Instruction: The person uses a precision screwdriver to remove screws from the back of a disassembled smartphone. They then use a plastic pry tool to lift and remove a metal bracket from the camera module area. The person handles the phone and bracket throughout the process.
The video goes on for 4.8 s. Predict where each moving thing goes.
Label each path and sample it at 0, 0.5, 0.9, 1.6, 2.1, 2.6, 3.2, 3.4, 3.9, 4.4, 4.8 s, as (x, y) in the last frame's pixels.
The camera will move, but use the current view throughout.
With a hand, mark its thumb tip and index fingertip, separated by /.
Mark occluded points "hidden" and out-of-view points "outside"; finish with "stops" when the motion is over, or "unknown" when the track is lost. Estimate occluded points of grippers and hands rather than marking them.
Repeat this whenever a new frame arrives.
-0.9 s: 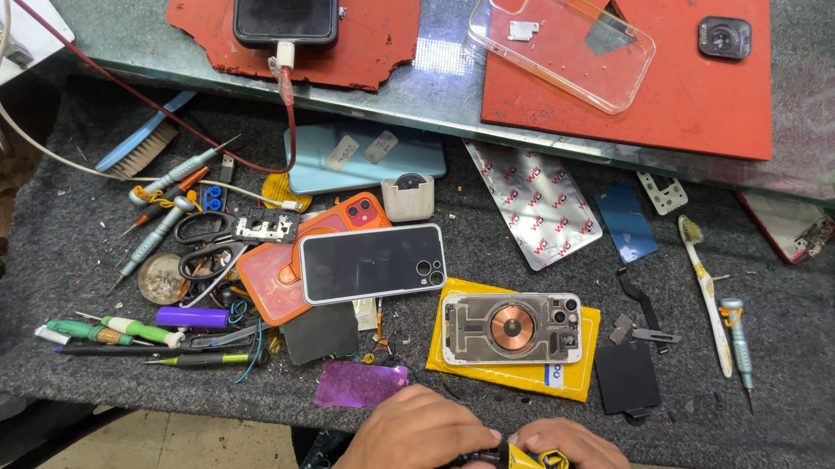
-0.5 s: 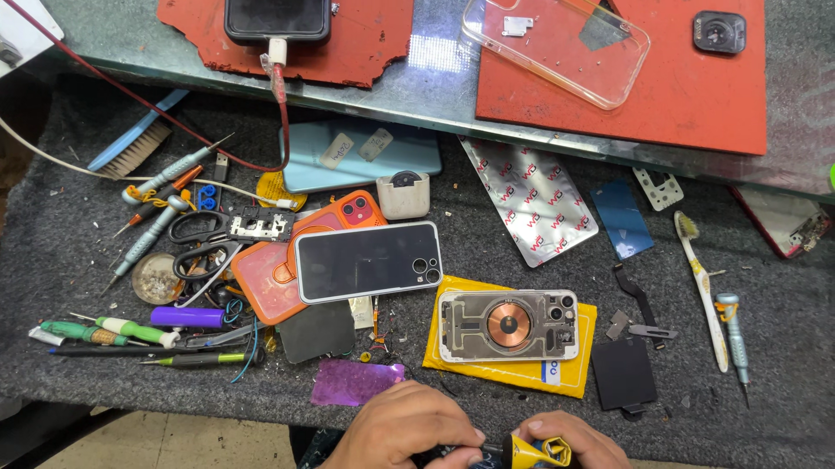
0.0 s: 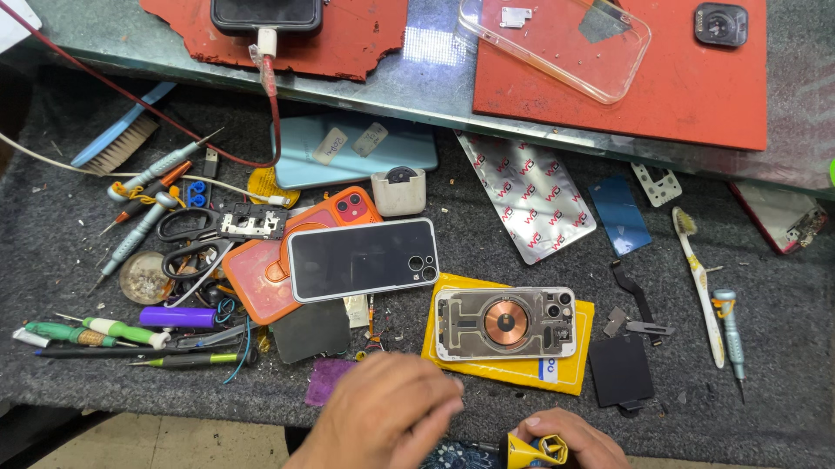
yellow glue tube: (532, 451) (535, 449) (586, 412) (802, 348) (800, 334) (790, 320) stops
left hand: (452, 411)/(450, 393) (435, 348)/(450, 320) (444, 413)/(430, 394) (432, 434)/(425, 416) (450, 448)/(454, 412) (399, 436)/(419, 403) (476, 446)/(436, 429) (489, 439)/(461, 417) (457, 434)/(472, 414) (389, 305)/(381, 226) (381, 303)/(387, 220)
right hand: (533, 461)/(531, 418) (536, 464)/(534, 418) (585, 426)/(590, 382) (798, 355)/(824, 343) (798, 348)/outside (823, 358)/outside (626, 372)/(656, 338) (612, 369)/(646, 326) (623, 358)/(647, 327) stops

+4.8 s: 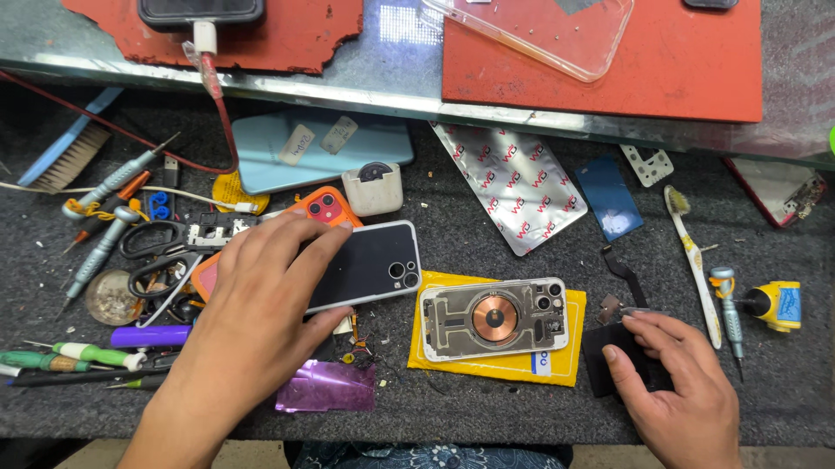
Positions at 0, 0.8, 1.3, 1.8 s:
white phone back glass with black inner side: (342, 268) (438, 393) (410, 310) (316, 271)
left hand: (343, 318)/(339, 230) (379, 371)/(461, 360) (424, 369)/(377, 257) (330, 320)/(290, 229)

